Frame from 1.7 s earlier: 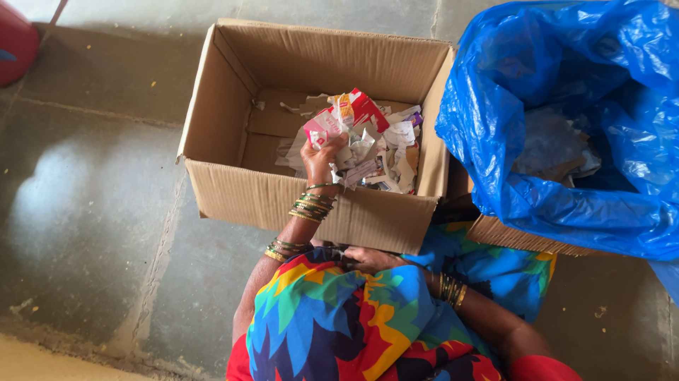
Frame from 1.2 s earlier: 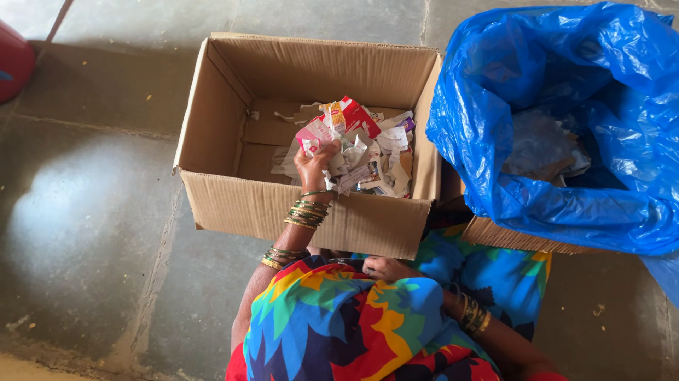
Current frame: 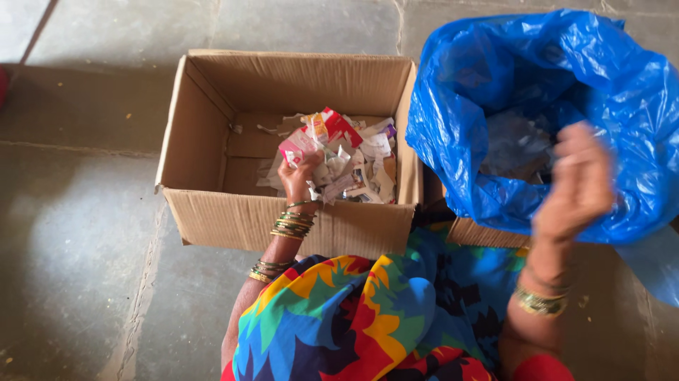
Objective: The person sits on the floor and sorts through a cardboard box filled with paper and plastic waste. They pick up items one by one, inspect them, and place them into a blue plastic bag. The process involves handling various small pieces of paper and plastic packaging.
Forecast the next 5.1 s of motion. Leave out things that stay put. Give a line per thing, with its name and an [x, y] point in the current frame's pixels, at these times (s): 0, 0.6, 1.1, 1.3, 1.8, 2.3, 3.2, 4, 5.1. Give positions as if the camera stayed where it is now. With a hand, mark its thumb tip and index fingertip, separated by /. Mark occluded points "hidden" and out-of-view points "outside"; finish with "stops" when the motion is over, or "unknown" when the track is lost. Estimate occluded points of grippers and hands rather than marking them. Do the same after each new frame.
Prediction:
red and white printed packet: [324, 130] [322, 131] [324, 130] [323, 131] [324, 131] [324, 130] [328, 129] [324, 123] [292, 125]
left hand: [318, 153]/[312, 148] [322, 151]/[317, 145] [323, 151]/[318, 145] [323, 150]/[318, 144] [323, 151]/[318, 145] [323, 151]/[317, 146] [325, 151]/[318, 144] [320, 151]/[318, 144] [307, 141]/[302, 133]
right hand: [561, 155]/[560, 142] [361, 175]/[365, 166] [365, 176]/[364, 163] [365, 176]/[364, 164] [365, 176]/[366, 164] [364, 177]/[363, 165] [366, 177]/[367, 169] [381, 168]/[378, 160] [354, 156]/[353, 153]

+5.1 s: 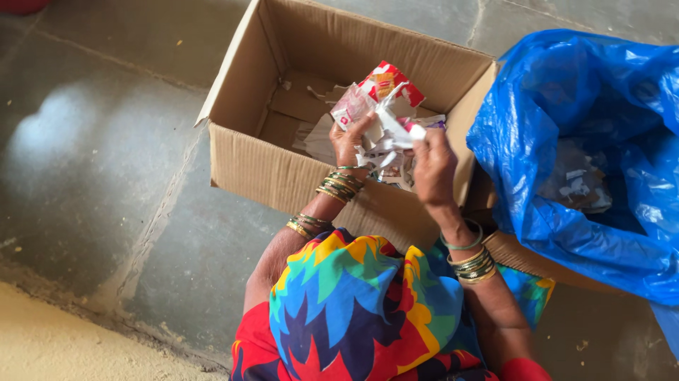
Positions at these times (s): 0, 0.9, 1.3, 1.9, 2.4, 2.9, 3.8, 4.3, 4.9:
red and white printed packet: [378, 93] [368, 107] [440, 76] [637, 157] [605, 171] [562, 190] stops
pale green torn paper: hidden hidden [398, 112] [407, 115] [406, 116] [561, 105] [578, 164] stops
off-white card piece: hidden hidden hidden hidden hidden [409, 108] [422, 112] [528, 109] hidden
left hand: [369, 115]/[364, 105] [368, 120]/[361, 106] [360, 121]/[351, 109] [364, 120]/[350, 107] [362, 123]/[354, 109] [362, 119]/[352, 105] [366, 121]/[356, 106] [364, 120]/[354, 105] [366, 118]/[360, 106]
right hand: [415, 141]/[416, 139] [413, 105]/[413, 110] [483, 82]/[481, 85] [664, 120]/[678, 117] [420, 121]/[421, 118] [588, 128]/[592, 126] [429, 105]/[432, 88] [552, 106]/[562, 98] [454, 129]/[456, 123]

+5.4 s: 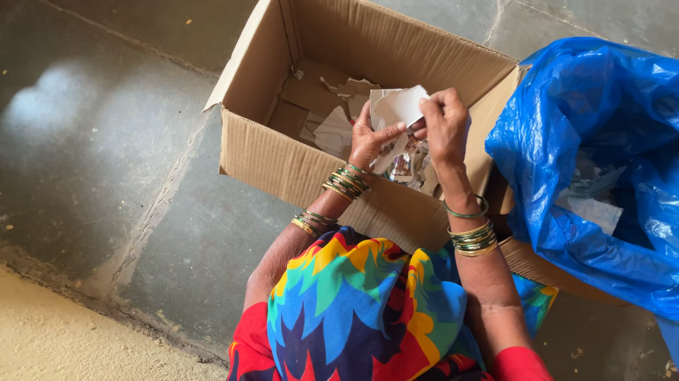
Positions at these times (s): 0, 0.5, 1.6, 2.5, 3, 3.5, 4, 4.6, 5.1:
bunch of torn paper scraps: [389, 131] [391, 124] [389, 127] [398, 129] [398, 131] [406, 130] [392, 126] stops
white and brown cardboard scrap: [403, 106] [470, 84] hidden hidden hidden hidden hidden hidden hidden
printed white paper slip: hidden [406, 109] [550, 132] hidden hidden hidden hidden hidden hidden
folded white paper strip: hidden hidden hidden [428, 124] [619, 165] hidden hidden hidden hidden
colourful printed wrapper: hidden hidden hidden hidden [429, 140] [435, 137] [456, 113] [484, 136] [430, 124]
large torn white card: hidden [375, 105] [379, 109] [393, 111] [386, 109] [397, 111] [381, 106] stops
left hand: [402, 125]/[388, 97] [397, 130]/[386, 100] [397, 132]/[385, 101] [404, 137]/[395, 103] [398, 134]/[390, 105] [404, 137]/[398, 109] [393, 124]/[389, 105] stops
right hand: [423, 98]/[425, 105] [502, 82]/[497, 89] [580, 138]/[586, 131] [438, 116]/[439, 115] [653, 171]/[654, 164] [442, 131]/[444, 125] [476, 122]/[480, 118] [507, 143]/[512, 133] [434, 148]/[442, 128]

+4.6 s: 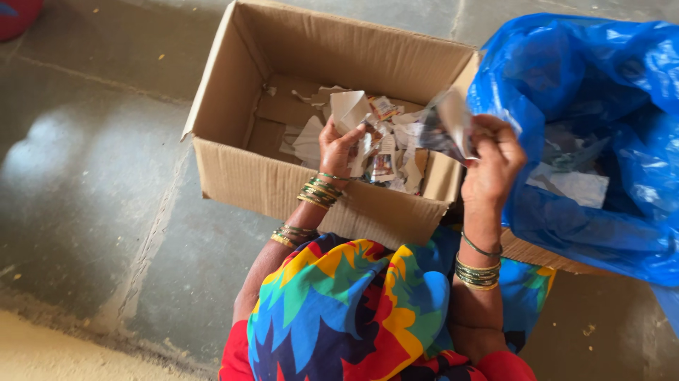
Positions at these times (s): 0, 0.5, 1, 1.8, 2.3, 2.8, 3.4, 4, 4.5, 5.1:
colourful printed wrapper: [446, 127] [397, 123] [419, 120] [577, 184] stops
small paper scrap: hidden hidden hidden [378, 121] [386, 127] [504, 130] hidden hidden hidden hidden
large torn white card: [348, 109] [350, 108] [347, 108] [352, 108] [361, 112] [365, 120] [370, 118] [395, 127] [394, 143] [397, 165]
left hand: [363, 126]/[356, 109] [363, 124]/[355, 107] [360, 124]/[354, 108] [366, 128]/[359, 110] [369, 128]/[366, 110] [355, 117]/[365, 109] [369, 124]/[373, 108] [370, 132]/[377, 123] [379, 138]/[385, 125] [366, 168]/[369, 166]
right hand: [476, 129]/[479, 118] [406, 143]/[413, 123] [447, 135]/[445, 132] [380, 138]/[397, 115] [384, 136]/[392, 128] [521, 127]/[517, 135] [367, 160]/[390, 118] [424, 142]/[428, 120] [427, 154]/[424, 136] [437, 163]/[423, 159]

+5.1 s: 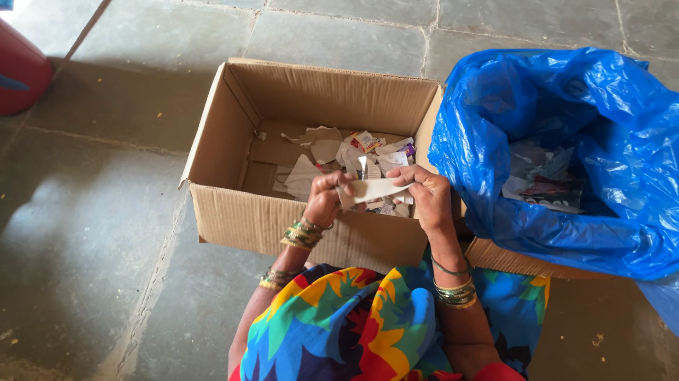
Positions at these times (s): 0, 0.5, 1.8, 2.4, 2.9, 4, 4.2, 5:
large torn white card: [375, 190] [634, 191] [605, 195] stops
card printed with photos: hidden hidden [366, 144] [403, 173] [550, 136] hidden hidden [523, 153]
left hand: [346, 195]/[348, 193] [296, 199]/[303, 196] [330, 192]/[311, 159] [364, 201]/[365, 183] [334, 259]/[336, 235] [280, 290]/[285, 255] [280, 271]/[286, 238] [302, 241]/[305, 201]
right hand: [409, 186]/[396, 182] [657, 208]/[651, 207] [402, 142]/[398, 138] [449, 185]/[451, 173] [589, 164]/[585, 173] [324, 164]/[336, 134] [325, 187]/[329, 152] [334, 199]/[336, 191]

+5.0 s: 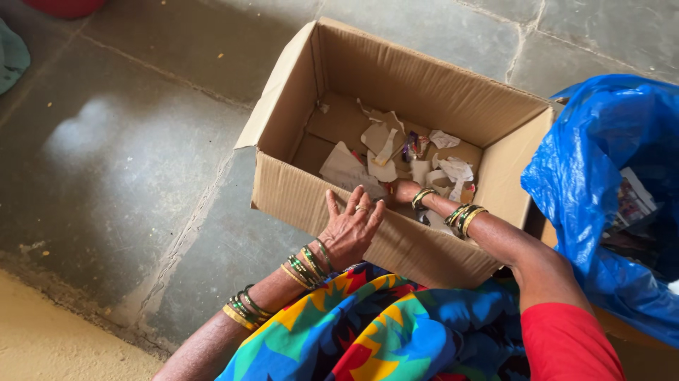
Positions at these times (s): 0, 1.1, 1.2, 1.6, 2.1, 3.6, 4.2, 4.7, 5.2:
clear plastic packaging: hidden [373, 129] [363, 133] [357, 127] [382, 116] [389, 124] [374, 128] [398, 121] [380, 125]
handful of red and white scraps: [390, 190] [443, 150] [433, 148] [429, 138] [443, 147] [444, 167] [437, 162] [458, 164] [448, 170]
crumpled white paper: hidden hidden hidden [437, 133] [484, 164] [479, 153] [646, 216] hidden hidden
white paper slip with black mark: hidden hidden hidden hidden hidden hidden outside [492, 183] [485, 205]
left hand: [364, 241]/[379, 201] [439, 168]/[419, 140] [434, 161]/[415, 133] [418, 140]/[421, 124] [439, 147]/[443, 134] [438, 161]/[440, 146] [431, 157]/[435, 144] [448, 169]/[456, 155] [437, 162]/[442, 154]
right hand: [383, 199]/[385, 191] [448, 157]/[456, 155] [436, 169]/[439, 161] [429, 183]/[426, 170] [488, 161]/[497, 148] [499, 164]/[505, 159] outside [540, 177]/[508, 145] [502, 190]/[507, 182]

